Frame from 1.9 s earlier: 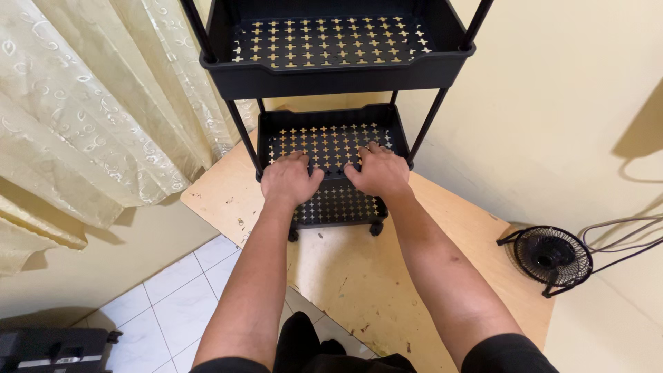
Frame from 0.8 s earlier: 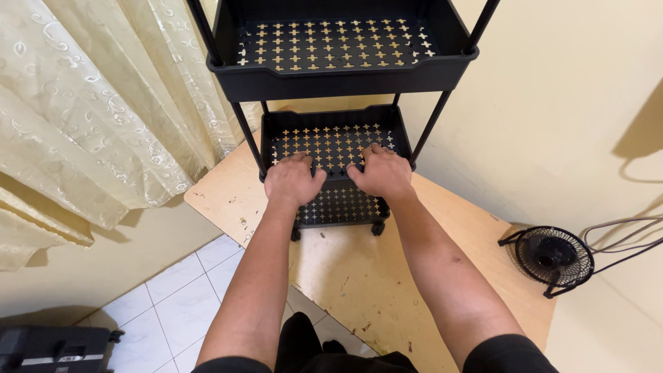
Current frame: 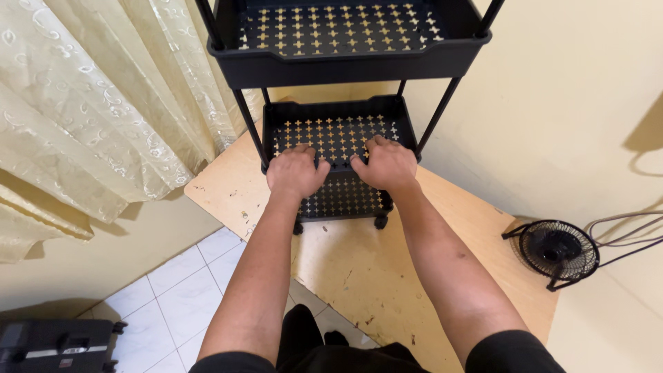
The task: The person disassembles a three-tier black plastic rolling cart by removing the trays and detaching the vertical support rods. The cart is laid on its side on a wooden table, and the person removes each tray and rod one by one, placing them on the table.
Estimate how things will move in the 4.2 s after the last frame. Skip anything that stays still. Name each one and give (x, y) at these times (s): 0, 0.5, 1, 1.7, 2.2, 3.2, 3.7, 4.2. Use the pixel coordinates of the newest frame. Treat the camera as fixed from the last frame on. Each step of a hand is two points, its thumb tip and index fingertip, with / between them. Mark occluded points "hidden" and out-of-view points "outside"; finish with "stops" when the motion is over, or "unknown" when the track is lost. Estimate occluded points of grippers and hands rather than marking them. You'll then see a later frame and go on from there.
left hand: (323, 161)/(311, 155) (331, 167)/(319, 159) (330, 170)/(318, 163) (324, 173)/(321, 171) (273, 171)/(261, 153) (273, 176)/(269, 163) (259, 154)/(261, 142) (274, 169)/(271, 152)
right hand: (353, 158)/(370, 143) (354, 152)/(365, 147) (369, 157)/(369, 156) (401, 182)/(434, 166) (387, 184)/(420, 160) (378, 163)/(413, 136) (349, 177)/(376, 149) (353, 178)/(381, 149)

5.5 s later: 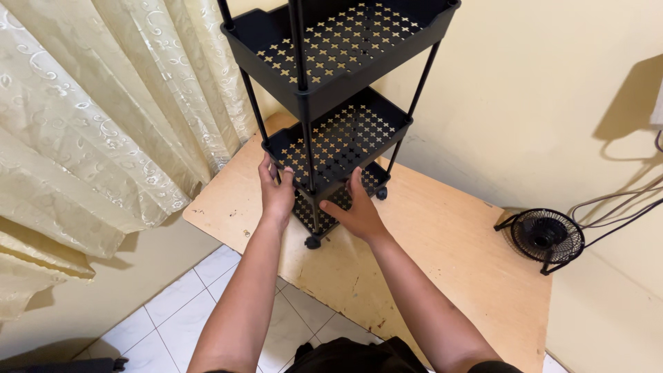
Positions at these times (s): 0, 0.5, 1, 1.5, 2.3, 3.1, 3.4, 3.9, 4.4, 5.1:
black tiered rolling cart: (334, 112) (335, 109) (331, 108) (328, 112) (316, 118) (315, 114) (319, 112) (326, 119) (328, 115) (309, 113)
left hand: (289, 170)/(268, 155) (286, 166)/(250, 146) (283, 164)/(265, 150) (290, 176)/(274, 163) (269, 193)/(276, 177) (277, 194)/(281, 182) (273, 181)/(274, 172) (288, 160)/(281, 155) (295, 166)/(285, 161) (317, 177)/(302, 178)
right hand: (320, 201)/(353, 162) (326, 194)/(358, 165) (334, 191)/(360, 163) (349, 182)/(369, 150) (353, 181)/(356, 159) (361, 191)/(360, 188) (345, 193)/(350, 184) (340, 205)/(355, 184) (341, 206)/(354, 176) (350, 198)/(367, 167)

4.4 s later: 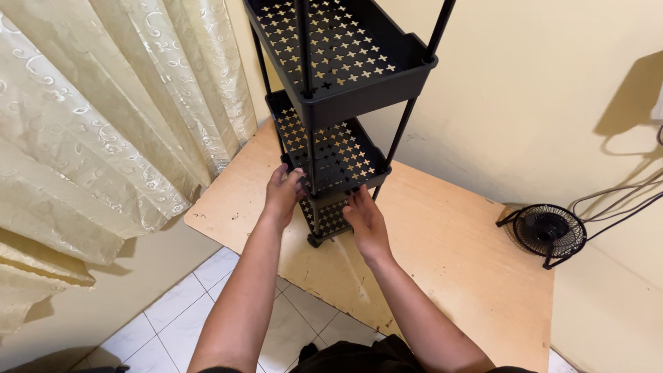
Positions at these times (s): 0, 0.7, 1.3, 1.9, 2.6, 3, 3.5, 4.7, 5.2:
black tiered rolling cart: (331, 117) (312, 116) (308, 116) (311, 107) (307, 105) (301, 107) (307, 117) (308, 123) (316, 126)
left hand: (298, 170)/(288, 165) (321, 180)/(305, 181) (265, 182)/(249, 187) (222, 129)/(229, 127) (220, 142)/(231, 137) (219, 163)/(230, 155) (225, 185)/(235, 181) (229, 204)/(242, 188) (241, 212)/(251, 197)
right hand: (348, 209)/(360, 179) (357, 201)/(372, 169) (356, 209)/(367, 184) (347, 198)/(370, 169) (358, 188)/(376, 154) (360, 181)/(375, 148) (364, 179)/(379, 144) (371, 191)/(384, 161) (386, 183)/(395, 160)

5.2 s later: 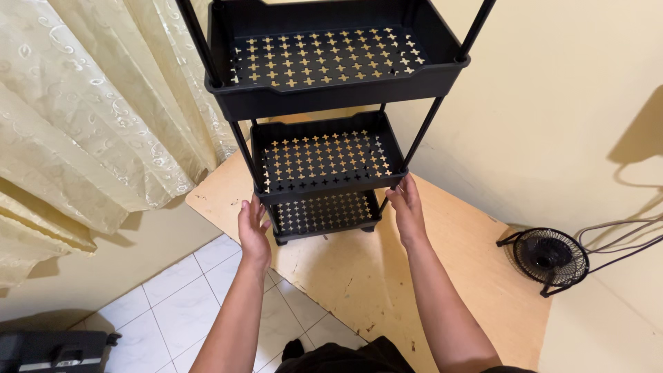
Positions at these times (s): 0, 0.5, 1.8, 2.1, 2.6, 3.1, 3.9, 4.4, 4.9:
black tiered rolling cart: (327, 127) (329, 128) (324, 123) (323, 120) (300, 111) (312, 116) (354, 177) (359, 209) (358, 229)
left hand: (243, 203)/(256, 189) (249, 204)/(257, 190) (192, 88)/(218, 60) (182, 46)/(228, 26) (156, 20)/outside (272, 23)/(272, 2) (391, 174)/(379, 126) (417, 237)/(406, 195) (418, 269)/(406, 228)
right hand: (391, 192)/(404, 170) (389, 199)/(402, 173) outside (434, 23)/outside (440, 64)/(449, 39) (416, 145)/(420, 125) (536, 286)/(507, 260) (555, 301)/(552, 285) (535, 293)/(555, 278)

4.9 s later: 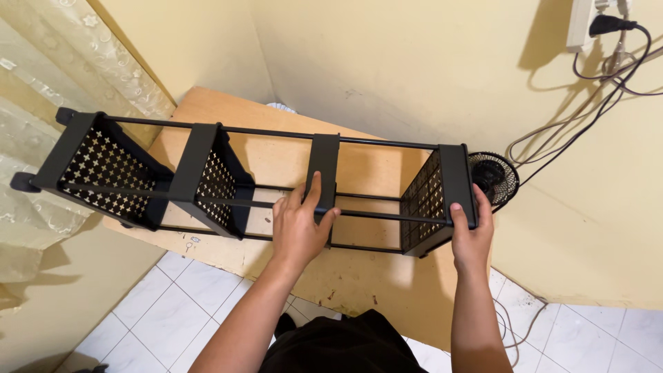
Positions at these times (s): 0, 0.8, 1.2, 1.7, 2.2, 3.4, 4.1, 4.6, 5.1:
black tiered rolling cart: (275, 189) (225, 189) (170, 189) (144, 190) (153, 195) (154, 191) (161, 191) stops
left hand: (338, 211)/(317, 174) (266, 206)/(253, 192) (209, 203)/(198, 193) (187, 198)/(165, 173) (281, 184)/(278, 170) (321, 181)/(307, 185) stops
right hand: (456, 204)/(472, 186) (411, 180)/(422, 159) (344, 160)/(356, 138) (319, 152)/(332, 128) (331, 150)/(341, 127) (328, 149)/(332, 122) (323, 143)/(326, 113) (322, 142)/(321, 115) (315, 142)/(312, 116)

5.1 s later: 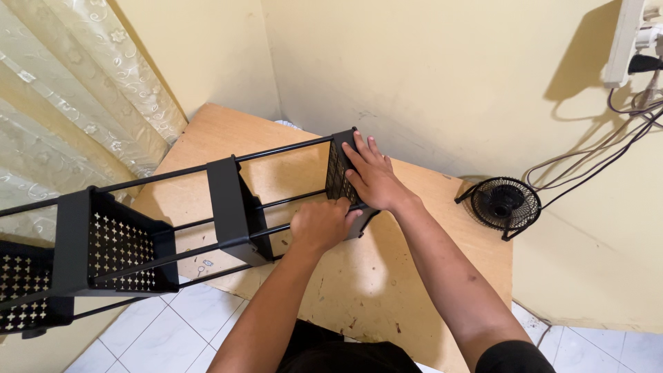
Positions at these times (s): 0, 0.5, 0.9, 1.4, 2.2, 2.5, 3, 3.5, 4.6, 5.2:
left hand: (359, 214)/(341, 212) (359, 213)/(341, 212) (359, 213)/(341, 212) (362, 213)/(339, 215) (359, 216)/(342, 212) (359, 215)/(343, 213) (361, 214)/(342, 213) (365, 218)/(344, 214) (359, 221)/(346, 202) (300, 182)/(289, 158)
right hand: (351, 173)/(346, 145) (349, 173)/(346, 144) (349, 173)/(346, 144) (350, 173)/(347, 145) (349, 173)/(346, 144) (350, 174)/(346, 145) (352, 173)/(347, 145) (353, 173)/(347, 144) (355, 168)/(364, 132) (354, 165)/(365, 136)

